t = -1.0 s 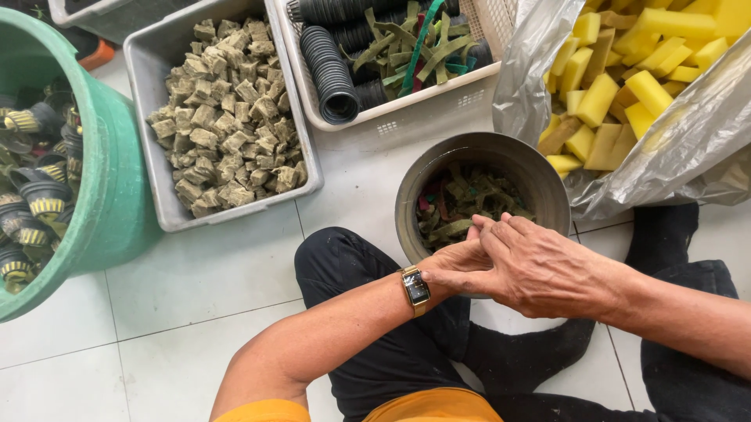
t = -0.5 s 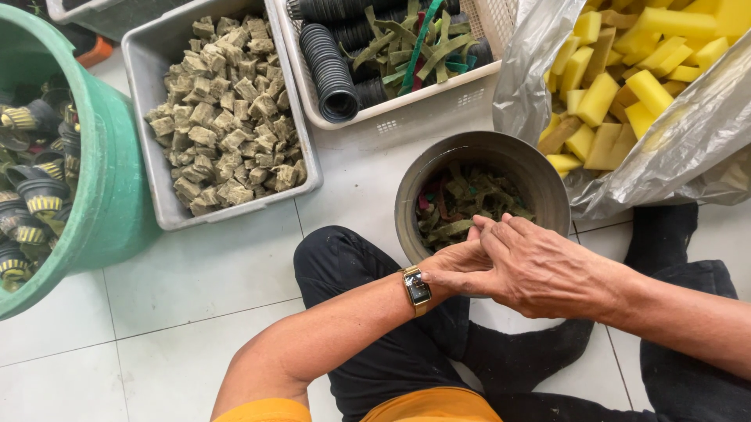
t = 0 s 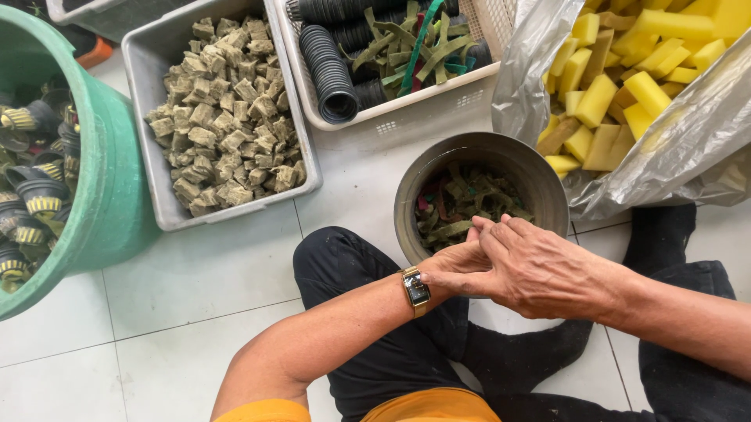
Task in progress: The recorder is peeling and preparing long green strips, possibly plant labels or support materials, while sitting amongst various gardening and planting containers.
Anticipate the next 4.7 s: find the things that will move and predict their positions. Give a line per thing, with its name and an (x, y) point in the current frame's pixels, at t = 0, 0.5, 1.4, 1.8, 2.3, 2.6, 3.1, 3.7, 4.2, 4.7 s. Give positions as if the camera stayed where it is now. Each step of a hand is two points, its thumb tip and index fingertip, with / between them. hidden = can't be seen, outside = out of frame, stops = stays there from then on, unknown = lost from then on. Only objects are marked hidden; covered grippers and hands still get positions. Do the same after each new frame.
left hand: (521, 240)/(529, 234) (473, 239)/(439, 259) (500, 222)/(518, 221) (500, 224)/(521, 223) (494, 227)/(513, 225) (472, 236)/(490, 233) (488, 231)/(508, 229) (495, 224)/(511, 221) (492, 226)/(511, 224) (477, 227)/(500, 227)

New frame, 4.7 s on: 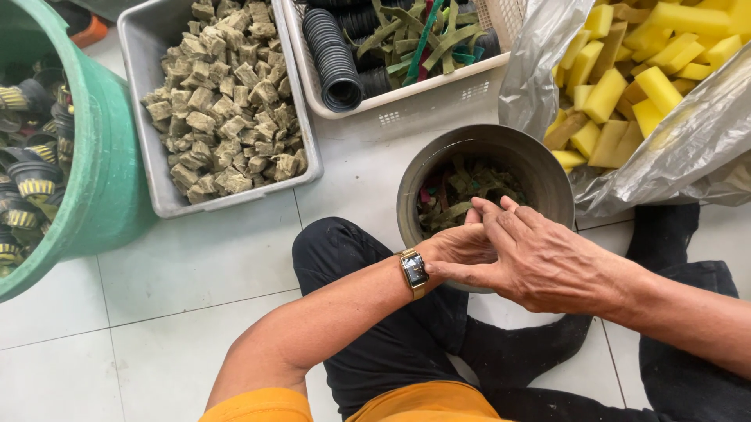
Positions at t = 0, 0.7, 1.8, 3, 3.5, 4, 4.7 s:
olive green fabric strip: (456, 210) (454, 205) (460, 204) (459, 201) (458, 204) (506, 233) (506, 207)
left hand: (479, 223)/(503, 223) (497, 235)/(525, 225) (502, 216)/(519, 210) (497, 216)/(512, 203) (495, 206)/(518, 199) (488, 227)/(482, 209) (497, 231)/(489, 224)
right hand: (490, 264)/(425, 261) (490, 263)/(416, 260) (491, 267)/(420, 265) (487, 268)/(416, 266) (486, 266)/(431, 248) (492, 259)/(467, 185) (516, 230)/(505, 210)

